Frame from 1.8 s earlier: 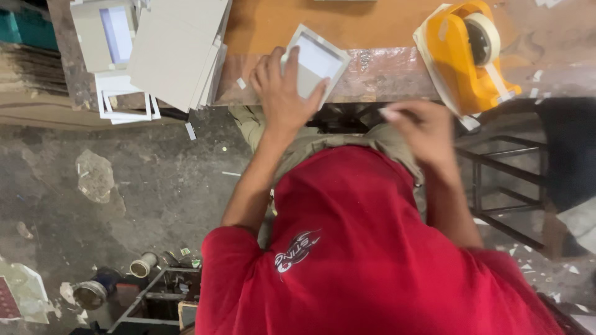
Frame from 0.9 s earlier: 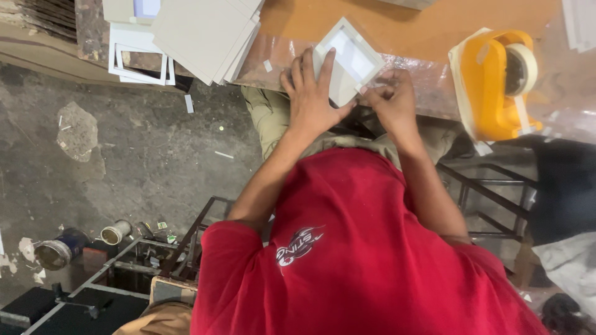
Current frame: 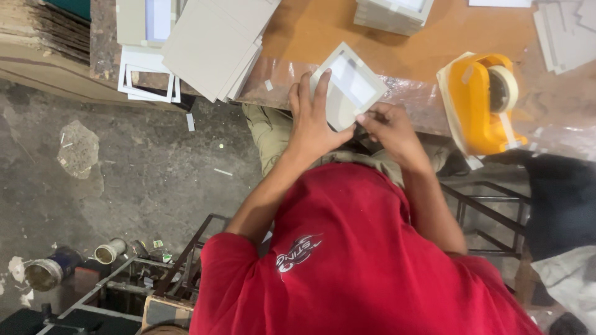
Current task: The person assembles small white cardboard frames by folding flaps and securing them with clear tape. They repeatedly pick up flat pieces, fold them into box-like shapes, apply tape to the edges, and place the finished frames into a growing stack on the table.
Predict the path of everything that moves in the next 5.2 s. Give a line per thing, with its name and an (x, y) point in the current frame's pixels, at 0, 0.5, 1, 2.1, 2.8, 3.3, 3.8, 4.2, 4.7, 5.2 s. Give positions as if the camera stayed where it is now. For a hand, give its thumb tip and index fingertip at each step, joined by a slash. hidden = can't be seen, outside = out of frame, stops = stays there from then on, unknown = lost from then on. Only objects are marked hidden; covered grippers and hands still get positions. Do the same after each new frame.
folded cardboard window frame: (347, 86) (370, 96) (326, 79) (331, 76) (335, 74) (341, 73) (351, 75) (350, 75) (352, 80) (375, 96)
small piece of tape: (359, 114) (373, 133) hidden hidden hidden hidden hidden hidden hidden hidden
small piece of tape: hidden hidden hidden (518, 148) (524, 172) (416, 129) (359, 100) (358, 102) (360, 110) (377, 135)
left hand: (350, 126)/(326, 71) (365, 147)/(335, 89) (344, 104)/(297, 80) (316, 89)/(300, 80) (336, 102)/(312, 72) (335, 110)/(332, 46) (354, 109)/(337, 58) (351, 112)/(337, 59) (355, 116)/(337, 65) (371, 138)/(352, 94)
right hand: (359, 118)/(357, 115) (380, 137)/(379, 129) (500, 122)/(516, 122) (522, 155)/(520, 156) (525, 177)/(533, 177) (418, 131)/(451, 110) (362, 100)/(383, 91) (359, 100)/(381, 92) (364, 113)/(366, 111) (380, 140)/(386, 122)

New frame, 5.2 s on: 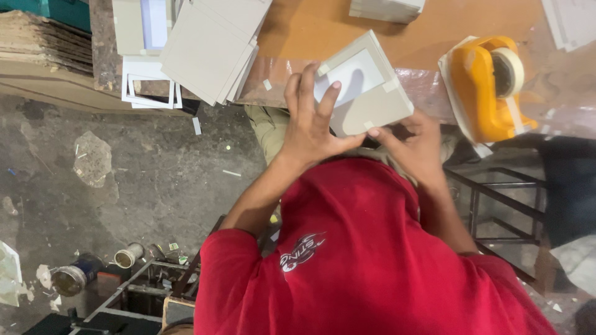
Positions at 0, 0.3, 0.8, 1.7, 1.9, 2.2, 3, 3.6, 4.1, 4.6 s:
folded cardboard window frame: (363, 86) (372, 92) (382, 102) (375, 98) (375, 98) (381, 111) outside outside stops
small piece of tape: (369, 126) (379, 133) (387, 134) hidden hidden hidden hidden hidden hidden hidden
flat grey cardboard blank with window: (212, 45) (212, 45) (212, 45) (212, 45) (212, 45) (212, 45) (212, 45) (212, 45) (207, 12) (204, 8)
left hand: (363, 128)/(337, 83) (372, 136)/(344, 91) (380, 138)/(356, 115) (374, 139)/(358, 100) (376, 142)/(351, 95) (382, 155)/(351, 88) outside outside (230, 77)/outside (229, 72)/outside
right hand: (372, 129)/(377, 111) (383, 139)/(389, 120) (391, 137)/(394, 125) (385, 129)/(385, 126) (386, 130)/(386, 125) (390, 131)/(393, 119) (387, 96)/(394, 94) (386, 97)/(392, 95) (383, 101)/(390, 96) (389, 99)/(398, 90)

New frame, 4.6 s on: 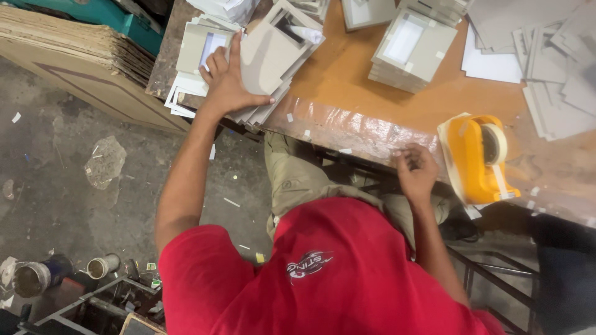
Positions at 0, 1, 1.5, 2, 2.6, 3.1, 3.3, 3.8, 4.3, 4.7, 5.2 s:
flat grey cardboard blank with window: (270, 54) (352, 123) (365, 169) (373, 143) (361, 143) (352, 149) (352, 148) (351, 149) (355, 148) (352, 148) (327, 136)
bunch of flat cardboard blanks: hidden hidden hidden hidden hidden (264, 77) (262, 76) (234, 75) (218, 80) (244, 84) (268, 87)
left hand: (272, 104)/(236, 31) (329, 138)/(336, 132) (349, 153)/(353, 150) (331, 142)/(332, 136) (298, 115)/(283, 96) (274, 111)/(252, 50) (273, 108)/(250, 47) (243, 75)/(219, 36) (224, 65)/(219, 42) (248, 74)/(222, 46) (268, 97)/(234, 50)
right hand: (399, 152)/(407, 147) (380, 151)/(374, 139) (396, 147)/(402, 139) (394, 148)/(399, 143) (378, 147)/(371, 147) (371, 147)/(363, 147) (370, 147)/(362, 147) (370, 148)/(363, 147) (372, 146)/(364, 146) (369, 145)/(361, 146) (343, 135)/(337, 134)

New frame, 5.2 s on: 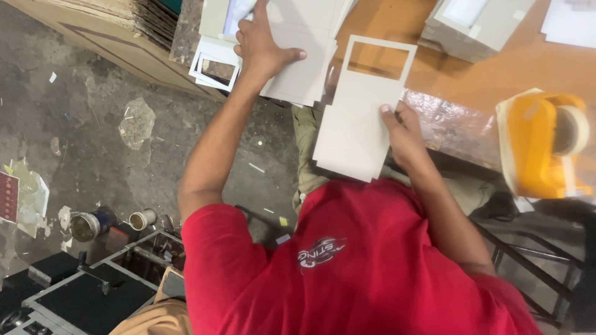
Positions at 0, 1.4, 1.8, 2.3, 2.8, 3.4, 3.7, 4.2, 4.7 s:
bunch of flat cardboard blanks: (300, 47) (419, 118) (412, 118) (410, 120) (421, 125) (421, 128) (454, 131) (437, 132) (523, 152)
flat grey cardboard blank with window: hidden (423, 114) (414, 109) (407, 111) (410, 120) (355, 81) (353, 64) (299, 44) (299, 44)
flat white cardboard blank with window: hidden hidden hidden hidden hidden (406, 125) (443, 127) (413, 135) (348, 83)
left hand: (299, 58)/outside (393, 160)/(410, 90) (395, 151)/(387, 83) (380, 133)/(377, 77) (386, 129)/(380, 118) (332, 82)/(325, 67) (319, 81)/(327, 60) (397, 129)/(386, 119) (331, 70)/(329, 55)
right hand: (383, 107)/(375, 105) (422, 118)/(412, 103) (460, 130)/(426, 110) (431, 129)/(421, 119) (442, 128)/(427, 117) (451, 132)/(435, 119) (496, 139)/(479, 120) (466, 129)/(450, 122) (576, 186)/(574, 164)

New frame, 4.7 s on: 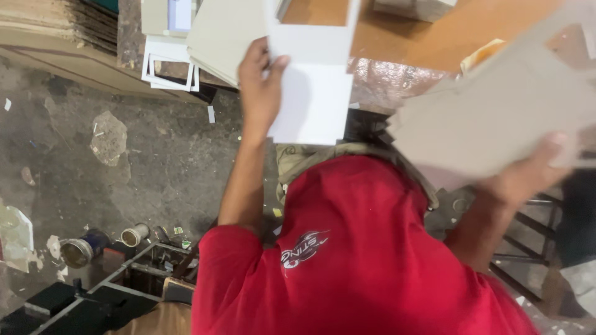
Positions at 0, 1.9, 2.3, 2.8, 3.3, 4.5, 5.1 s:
bunch of flat cardboard blanks: (498, 107) (450, 117) (448, 118) (451, 122) (455, 120) (448, 121) outside
flat white cardboard blank with window: (312, 61) (330, 47) stops
left hand: (286, 50)/(281, 34) (247, 35)/outside (269, 33)/(255, 10) unknown
right hand: (554, 135)/(551, 112) (497, 127)/(488, 108) (495, 125)/(485, 107) (496, 130)/(491, 111) (502, 128)/(502, 108) (445, 133)/(469, 93) (455, 100)/(463, 62)

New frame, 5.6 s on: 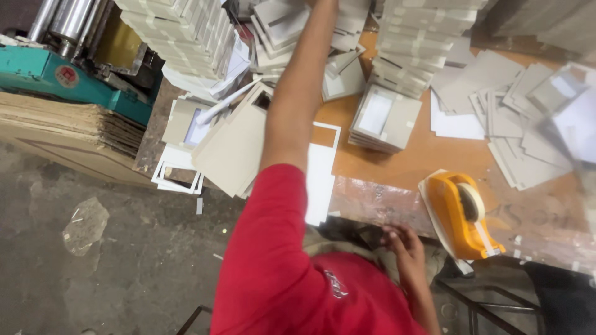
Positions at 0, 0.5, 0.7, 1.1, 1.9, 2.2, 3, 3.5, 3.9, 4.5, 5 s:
flat cardboard blank with window, white on one side: (237, 140) (237, 140) (237, 140) (237, 140) (252, 155) (251, 169) (346, 260) (348, 273) (335, 260) (355, 263) (318, 234)
right hand: (393, 236)/(391, 224) (397, 232)/(396, 225) (394, 234)/(393, 227) (392, 243)/(392, 239) (345, 276)/(344, 270) (341, 277)/(338, 272) (380, 325)/(343, 278) (363, 288)/(354, 271) (356, 292)/(354, 274) (369, 292)/(369, 274) (367, 292)/(368, 272)

